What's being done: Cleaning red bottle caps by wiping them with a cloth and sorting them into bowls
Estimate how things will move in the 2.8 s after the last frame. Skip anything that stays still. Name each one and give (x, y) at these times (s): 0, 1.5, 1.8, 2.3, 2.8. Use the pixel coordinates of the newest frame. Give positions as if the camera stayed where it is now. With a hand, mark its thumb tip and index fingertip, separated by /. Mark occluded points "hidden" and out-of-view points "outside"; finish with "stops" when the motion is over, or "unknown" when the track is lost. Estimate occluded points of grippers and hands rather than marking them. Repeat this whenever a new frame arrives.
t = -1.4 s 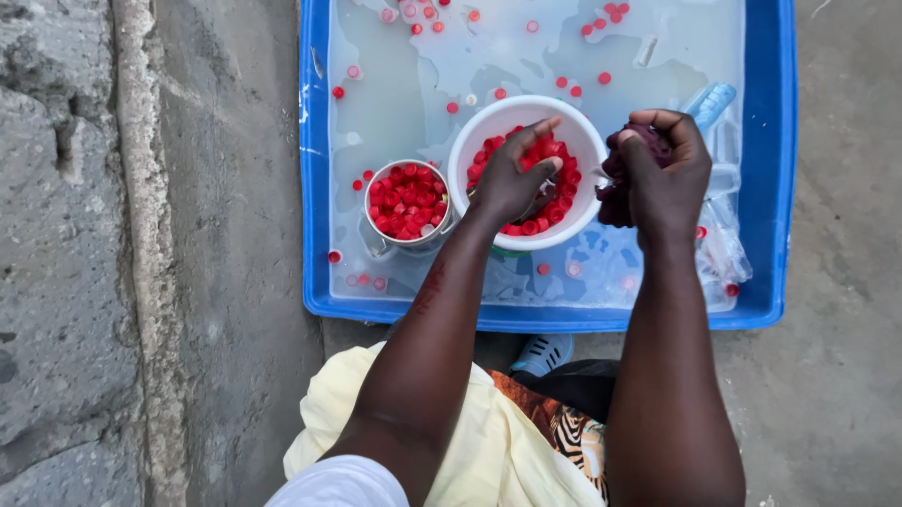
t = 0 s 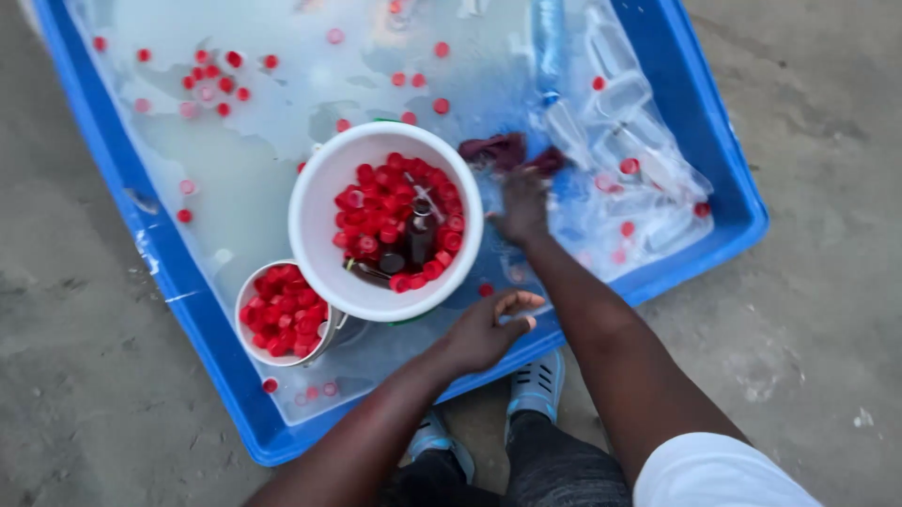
dark maroon cloth: (507, 155) (469, 228) (489, 265) (537, 234) (550, 200)
left hand: (532, 320)/(542, 300) (449, 227)/(482, 254) (475, 224)/(496, 241) (553, 240)/(562, 235) (578, 233)/(560, 238)
right hand: (484, 217)/(503, 179) (479, 243)/(484, 213) (500, 297)/(475, 268) (566, 205)/(504, 206) (522, 154)/(479, 139)

